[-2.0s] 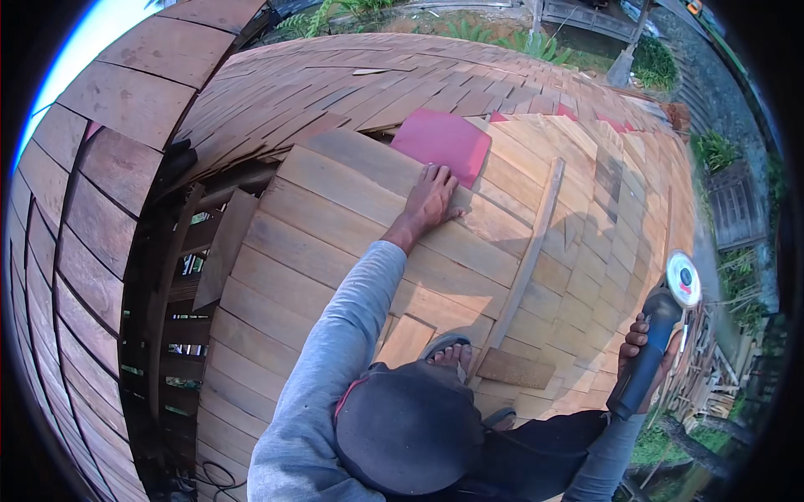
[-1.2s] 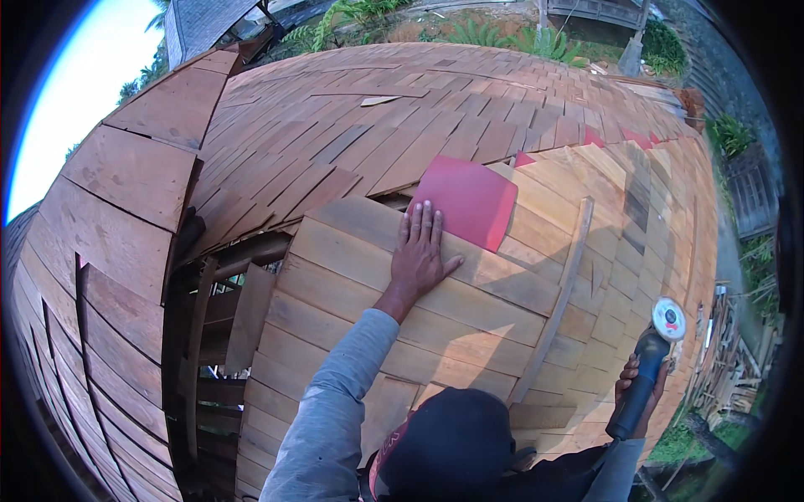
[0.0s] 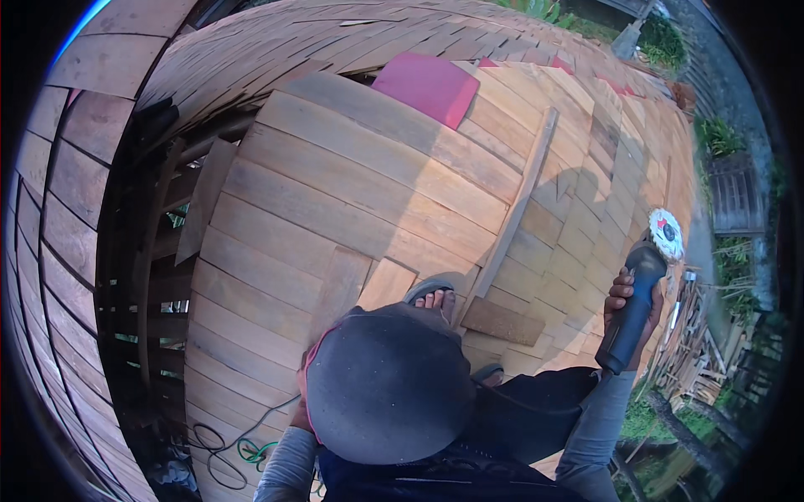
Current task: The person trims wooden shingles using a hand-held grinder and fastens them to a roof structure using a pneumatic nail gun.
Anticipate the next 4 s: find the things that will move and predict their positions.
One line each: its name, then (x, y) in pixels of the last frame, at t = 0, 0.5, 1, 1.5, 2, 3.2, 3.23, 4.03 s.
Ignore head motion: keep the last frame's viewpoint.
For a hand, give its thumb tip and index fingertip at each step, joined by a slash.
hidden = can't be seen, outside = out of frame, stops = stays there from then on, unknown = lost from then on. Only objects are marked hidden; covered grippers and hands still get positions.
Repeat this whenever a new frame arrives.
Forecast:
blue angle grinder with saw blade: (642, 282) (642, 299) (655, 298) (665, 330) (641, 296) (639, 289) stops
light tan wooden shingle: (334, 301) (313, 249) (457, 70) (418, 96) (415, 110) stops
left hand: (343, 362)/(327, 343) (283, 287)/(285, 289) (527, 53)/(507, 52) (471, 96)/(464, 93) (470, 110)/(466, 104) (418, 70)/(416, 68) (408, 67)/(407, 66) (379, 66)/(375, 64)
right hand: (659, 284)/(628, 268) (660, 292)/(633, 277) (672, 293)/(645, 277) (684, 339)/(655, 309) (659, 302)/(627, 282) (652, 297)/(623, 283) stops

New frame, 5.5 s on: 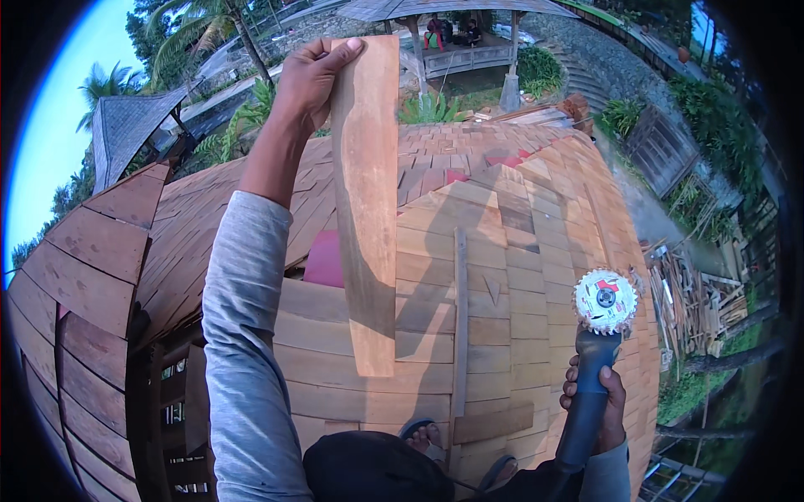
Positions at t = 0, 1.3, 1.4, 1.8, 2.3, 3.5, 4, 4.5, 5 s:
blue angle grinder with saw blade: (594, 361) (546, 354) (536, 353) (522, 351) (513, 358) (515, 351) (517, 342) (519, 345) (518, 336)
light tan wooden shingle: (368, 207) (428, 339) (444, 340) (443, 341) (439, 347) (437, 348) (433, 352) stops
left hand: (360, 48)/(355, 61) (424, 368)/(420, 332) (437, 368)/(433, 335) (443, 366)/(436, 334) (445, 366)/(438, 334) (449, 367)/(441, 335) (451, 365)/(442, 335) stops
right hand: (610, 364)/(579, 356) (543, 350)/(540, 349) (543, 339)/(531, 346) (537, 333)/(517, 349) (500, 358)/(506, 361) (505, 354)/(508, 357) (509, 342)/(514, 347) (510, 344)/(516, 349) (511, 335)/(517, 341)

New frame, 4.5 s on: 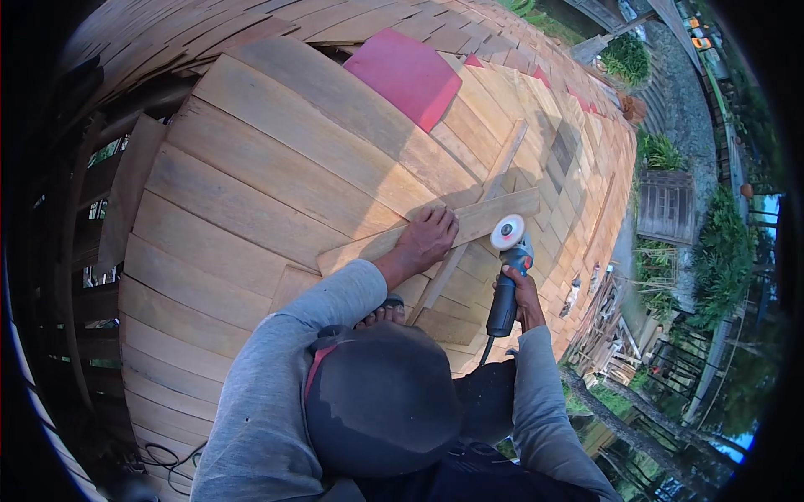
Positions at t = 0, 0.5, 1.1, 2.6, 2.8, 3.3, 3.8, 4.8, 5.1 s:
blue angle grinder with saw blade: (510, 270) (514, 261) (519, 256) (526, 242) (540, 239) (541, 237) (603, 318) (592, 321) (591, 318)
light tan wooden shingle: (433, 231) (432, 231) (434, 231) (429, 235) (439, 230) (435, 230) (436, 227) (408, 93) (411, 104)
left hand: (445, 244)/(454, 215) (444, 244)/(454, 214) (448, 241)/(455, 215) (450, 235)/(455, 216) (459, 233)/(461, 217) (448, 234)/(449, 220) (440, 250)/(455, 211) (396, 85)/(396, 85) (396, 99)/(388, 108)
right hand: (506, 264)/(503, 271) (510, 257)/(508, 264) (515, 248)/(512, 258) (523, 234)/(520, 243) (531, 232)/(529, 240) (536, 226)/(527, 234) (623, 316)/(603, 296) (607, 324)/(584, 303) (607, 322)/(583, 300)

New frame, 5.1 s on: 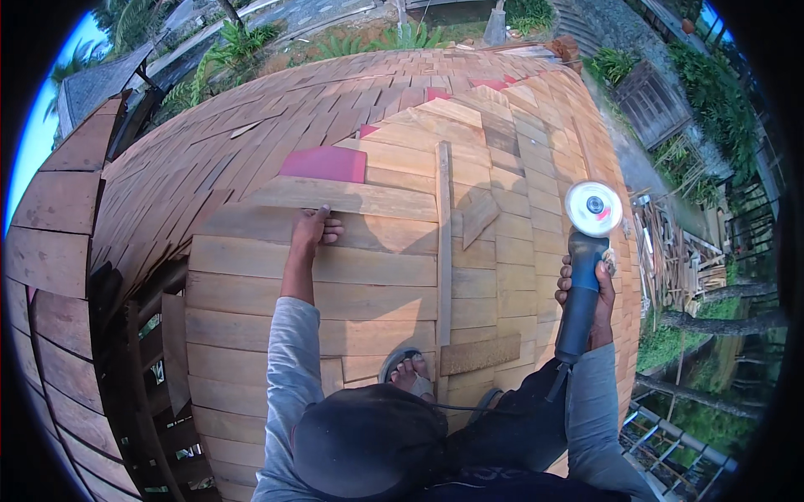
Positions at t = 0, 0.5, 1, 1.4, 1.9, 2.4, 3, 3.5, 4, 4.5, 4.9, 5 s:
blue angle grinder with saw blade: (585, 266) (579, 266) (572, 259) (566, 261) (559, 263) (546, 261) (543, 268) (537, 265) (559, 289) (571, 292) (569, 280) (574, 271)
light tan wooden shingle: (339, 198) (342, 198) (342, 191) (331, 157) (336, 199) (345, 181) (339, 206) (346, 189) (336, 204) stops
left hand: (325, 202)/(326, 211) (375, 206)/(361, 177) (378, 197)/(365, 171) (359, 148)/(340, 140) (367, 178)/(349, 174) (382, 165)/(360, 165) (379, 182)/(358, 180) (381, 170)/(361, 172) (376, 185)/(362, 181) (376, 190)/(366, 181) (336, 228)/(327, 205) (308, 258)/(299, 237)
right hand: (602, 258)/(568, 255) (597, 256)/(562, 256) (591, 253)/(555, 255) (586, 251)/(551, 254) (579, 256)/(542, 260) (567, 255)/(531, 260) (568, 259)/(528, 265) (563, 254)/(524, 260) (585, 280)/(546, 285) (595, 288)/(552, 288) (598, 274)/(554, 273) (599, 270)/(555, 270)

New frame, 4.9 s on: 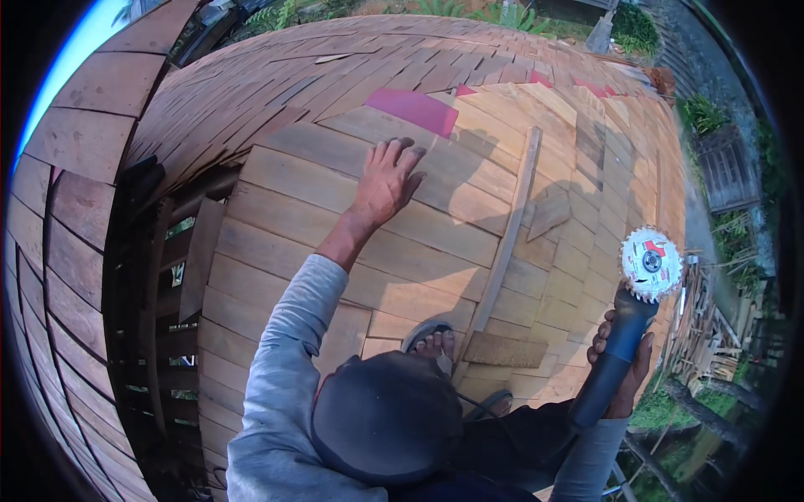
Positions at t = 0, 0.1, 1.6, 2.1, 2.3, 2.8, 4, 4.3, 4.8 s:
blue angle grinder with saw blade: (629, 324) (637, 316) (631, 312) (590, 297) (602, 301) (598, 301) (631, 354) (616, 341) (613, 343)
long brown wooden shingle: (344, 339) (344, 339) (384, 243) (372, 287) (372, 287) (372, 287) (414, 106) (407, 115) (410, 114)
left hand: (422, 176)/(422, 149) (383, 196)/(381, 171) (374, 226)/(369, 209) (194, 253)/(171, 250) (213, 249)/(195, 248) (332, 327)/(304, 302) (413, 115)/(436, 93) (405, 119)/(432, 97) (425, 97)/(430, 96)
right hand: (657, 330)/(618, 310) (659, 327)/(620, 307) (645, 317)/(616, 303) (608, 293)/(576, 291) (615, 297)/(587, 292) (612, 300)/(582, 296) (643, 364)/(615, 344) (630, 351)/(601, 337) (626, 347)/(597, 336)

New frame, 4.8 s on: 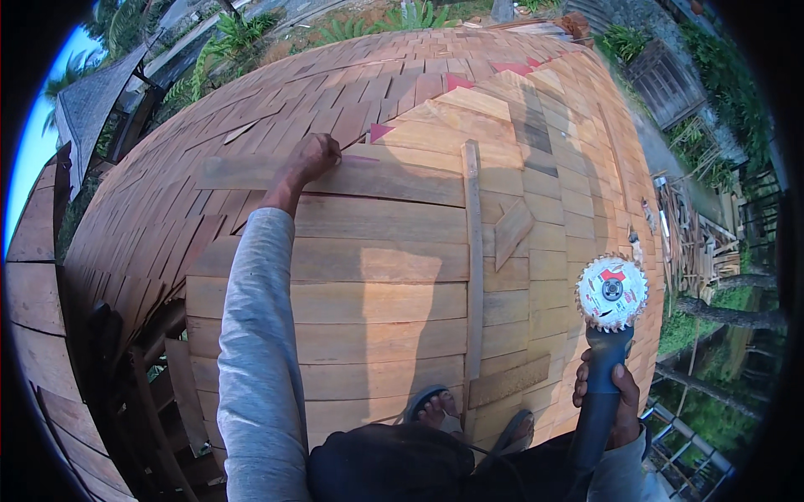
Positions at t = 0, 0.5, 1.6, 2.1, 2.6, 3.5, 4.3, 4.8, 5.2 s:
blue angle grinder with saw blade: (607, 358) (606, 354) (597, 354) (600, 355) (603, 367) (617, 376) (589, 348) (579, 352) (559, 332)
long brown wooden shingle: (329, 176) (329, 183) (331, 179) (331, 176) (344, 157) (319, 154) (435, 305) (454, 288) (460, 295)
left hand: (334, 160)/(339, 155) (327, 161)/(328, 157) (322, 159)/(322, 156) (276, 183)/(267, 168) (243, 148)/(245, 152) outside (398, 401)/(370, 370) (417, 381)/(393, 349) (433, 362)/(417, 331)
right hand: (621, 361)/(589, 353) (620, 359)/(590, 353) (611, 358)/(582, 352) (614, 363)/(584, 354) (613, 372)/(586, 359) (626, 389)/(602, 367) (601, 350)/(581, 341) (590, 358)/(569, 346) (586, 317)/(551, 324)

